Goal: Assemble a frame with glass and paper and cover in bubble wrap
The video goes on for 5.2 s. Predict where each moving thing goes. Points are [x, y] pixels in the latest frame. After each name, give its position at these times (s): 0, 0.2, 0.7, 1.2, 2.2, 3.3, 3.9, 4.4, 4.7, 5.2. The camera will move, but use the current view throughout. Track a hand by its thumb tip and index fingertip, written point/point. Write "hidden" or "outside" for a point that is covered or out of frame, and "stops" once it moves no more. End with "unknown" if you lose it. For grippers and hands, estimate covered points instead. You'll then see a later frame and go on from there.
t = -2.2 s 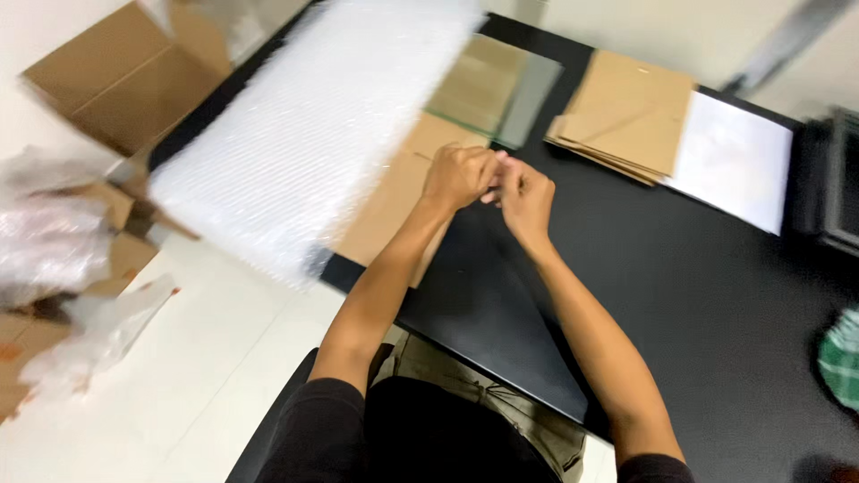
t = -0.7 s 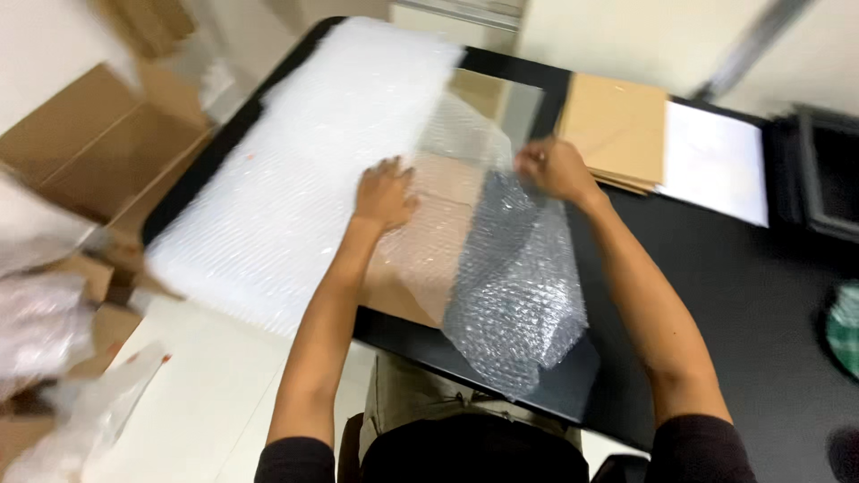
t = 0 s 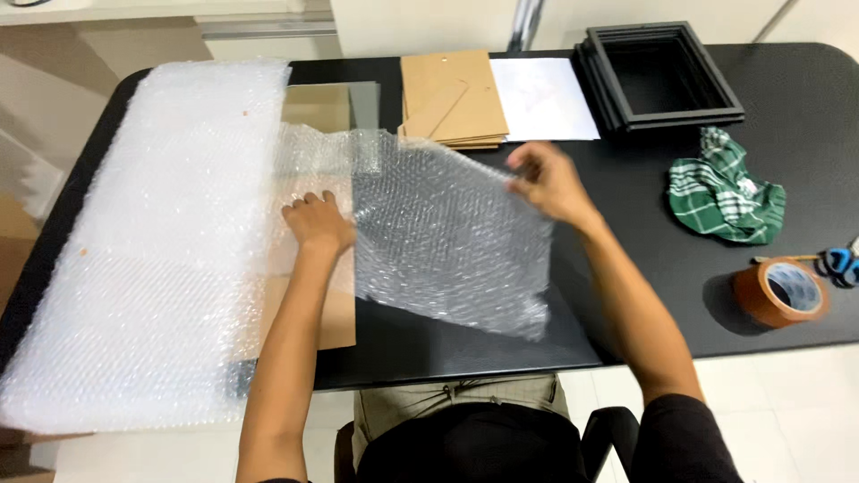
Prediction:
clear bubble wrap strip: [416, 225] [449, 236] [447, 269] [490, 251] [494, 245] [517, 266] [510, 248] [510, 248] [510, 248] [522, 251]
green plaid cloth: [722, 195] [722, 195] [722, 195] [722, 195] [722, 195] [528, 202] [491, 184] [528, 172] [687, 178] [749, 181]
left hand: [349, 222]/[325, 197] [405, 241]/[376, 217] [423, 229]/[400, 209] [498, 230]/[474, 200] [478, 232]/[463, 198] [469, 230]/[448, 205] [477, 261]/[436, 233] [475, 262]/[436, 233] [472, 262]/[433, 232] [414, 235]/[377, 216]
right hand: [510, 186]/[511, 162] [564, 174]/[567, 153] [528, 236]/[528, 211] [576, 220]/[601, 198] [556, 192]/[567, 169] [493, 216]/[485, 192] [498, 186]/[480, 164] [541, 176]/[522, 164] [675, 177]/[695, 153] [645, 184]/[683, 176]

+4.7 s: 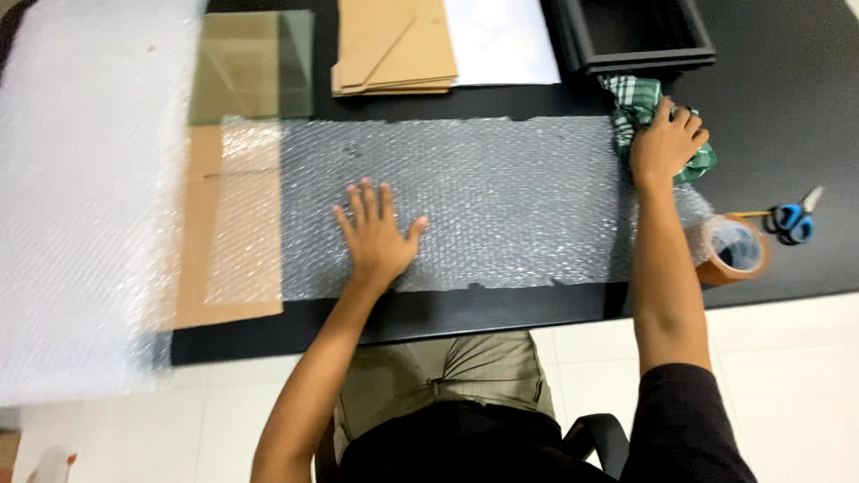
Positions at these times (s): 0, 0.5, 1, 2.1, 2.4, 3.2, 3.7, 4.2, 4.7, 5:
clear bubble wrap strip: [454, 204] [477, 209] [477, 205] [474, 194] stops
green plaid cloth: [658, 127] [715, 127] stops
black picture frame: [639, 19] [639, 19] [639, 19] [662, 3] [656, 2] [515, 122] [480, 158] [471, 161] [457, 154] [474, 158]
left hand: [425, 221]/[384, 188] [363, 191]/[324, 171] [359, 191]/[322, 168] [610, 54]/[591, 51] [596, 59]/[587, 44] [387, 65]/[412, 76] [399, 154]/[408, 161] [401, 153]/[403, 167] [389, 143]/[390, 150] [404, 151]/[393, 147]
right hand: [646, 127]/[667, 100] [612, 135]/[653, 126] [599, 151]/[625, 133] [720, 49]/[734, 56] [713, 50]/[723, 51] [611, 111]/[610, 102] [546, 85]/[545, 80] [461, 95]/[463, 87] [530, 149]/[540, 131] [547, 150]/[552, 138]

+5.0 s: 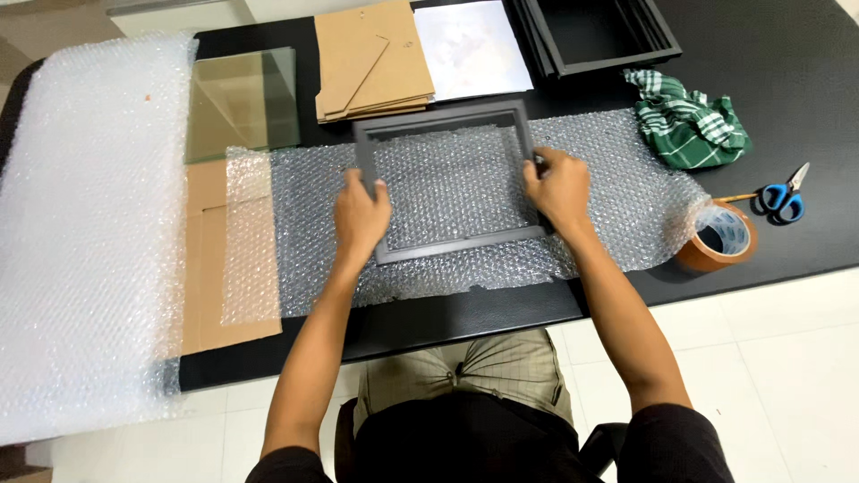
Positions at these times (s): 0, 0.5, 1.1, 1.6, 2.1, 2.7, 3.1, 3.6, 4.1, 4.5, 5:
clear bubble wrap strip: [454, 211] [454, 211] [428, 215] [417, 216] [406, 221] [423, 214] [424, 211] [423, 214] [441, 216] stops
black picture frame: [451, 181] [480, 200] [446, 209] stops
left hand: [379, 182]/[368, 178] [409, 203]/[392, 193] [376, 211]/[356, 193] [379, 212]/[361, 196] [383, 210]/[365, 193] [377, 205]/[363, 191] [413, 202]/[392, 169] [503, 226]/[483, 185] [502, 226]/[482, 179] [479, 197]/[462, 164] [258, 182]/[246, 162]
right hand: [523, 166]/[528, 154] [548, 187]/[555, 177] [604, 173]/[621, 165] [577, 148]/[582, 132] [426, 213]/[413, 185] [606, 149]/[606, 122] [638, 163]/[631, 157] [585, 178]/[639, 162] [622, 181]/[678, 176] [508, 160]/[539, 134] [292, 154]/[296, 152]

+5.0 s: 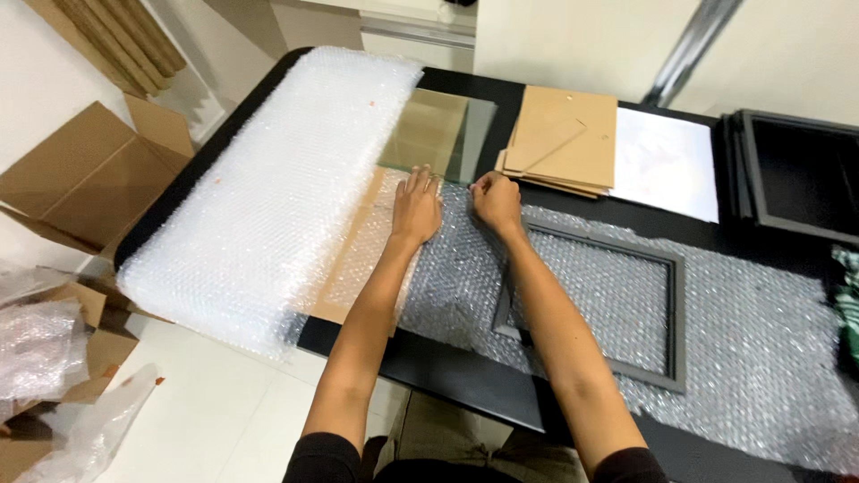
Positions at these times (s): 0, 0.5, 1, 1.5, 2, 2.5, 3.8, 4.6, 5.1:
green plaid cloth: [850, 306] [850, 306] [850, 306] [850, 306] [850, 306] outside [702, 201] [611, 197] [679, 189]
clear glass pane: [438, 137] [438, 137] [445, 139] [470, 145] [632, 228] [723, 253] [654, 248] [578, 225] [607, 236]
left hand: [440, 198]/[438, 179] [446, 192]/[442, 174] [444, 203]/[435, 166] [434, 171]/[408, 162] [591, 237]/[595, 233] [689, 274]/[692, 268] [617, 261]/[627, 256] [542, 229]/[552, 224] [553, 237]/[573, 235]
right hand: [474, 187]/[477, 186] [467, 178]/[477, 175] [482, 172]/[479, 179] [524, 193]/[516, 194] [691, 293]/[682, 294] outside [678, 227]/[710, 178] [572, 247]/[579, 208] [696, 196]/[728, 168]

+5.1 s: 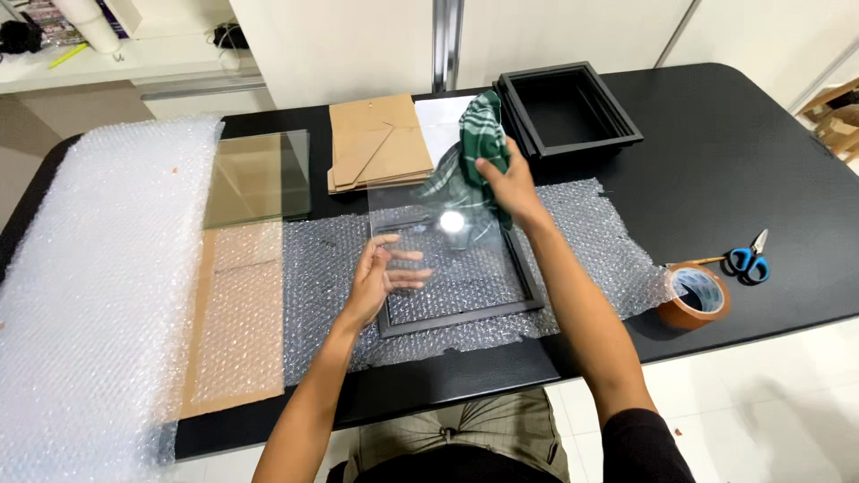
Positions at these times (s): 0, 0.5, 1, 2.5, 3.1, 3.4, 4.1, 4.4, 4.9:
green plaid cloth: [472, 161] [499, 209] [512, 219] [510, 171] [654, 203] [638, 167] [512, 217] [454, 220] [412, 224]
clear glass pane: [436, 221] [426, 233] [438, 219] [442, 233] [456, 229] [457, 213] [445, 209] [416, 213] [428, 226]
left hand: [377, 246]/[395, 236] [399, 236]/[358, 208] [328, 236]/[380, 203] [406, 247]/[390, 209] [418, 240]/[402, 204] [418, 234]/[410, 209] [441, 204]/[429, 170] [369, 204]/[419, 184] [390, 222]/[431, 209]
right hand: [472, 166]/[484, 135] [498, 206]/[530, 190] [515, 195]/[520, 182] [547, 171]/[531, 145] [627, 208]/[644, 177] [637, 165]/[659, 139] [506, 205]/[499, 178] [413, 232]/[411, 198] [376, 286]/[357, 267]

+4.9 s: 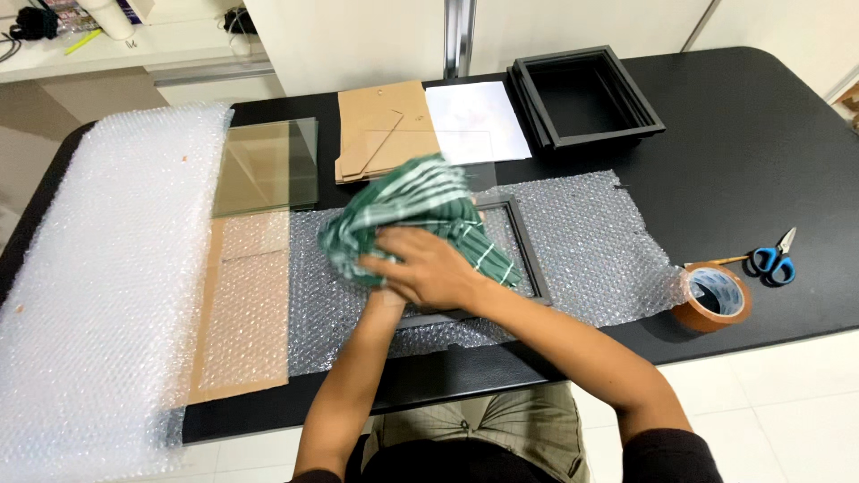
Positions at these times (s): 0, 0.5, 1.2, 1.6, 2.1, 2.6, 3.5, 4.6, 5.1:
green plaid cloth: [413, 219] [580, 160] [611, 210] stops
clear glass pane: [429, 221] [422, 216] [414, 223] [383, 213] [439, 178] [460, 240] [459, 252] stops
left hand: [391, 217]/[432, 203] [354, 209]/[413, 179] [351, 220]/[410, 181] [338, 238]/[363, 190] [389, 220]/[352, 185] [391, 262]/[379, 241] [407, 284]/[398, 271] [391, 284]/[385, 271] [390, 286]/[390, 275]
right hand: [377, 280]/[358, 262] [601, 143]/[590, 124] [508, 224]/[492, 224] [446, 270]/[439, 250] [523, 204]/[523, 195] [535, 223]/[533, 207] [527, 233]/[520, 220] [517, 235]/[519, 225] [517, 233]/[520, 224]

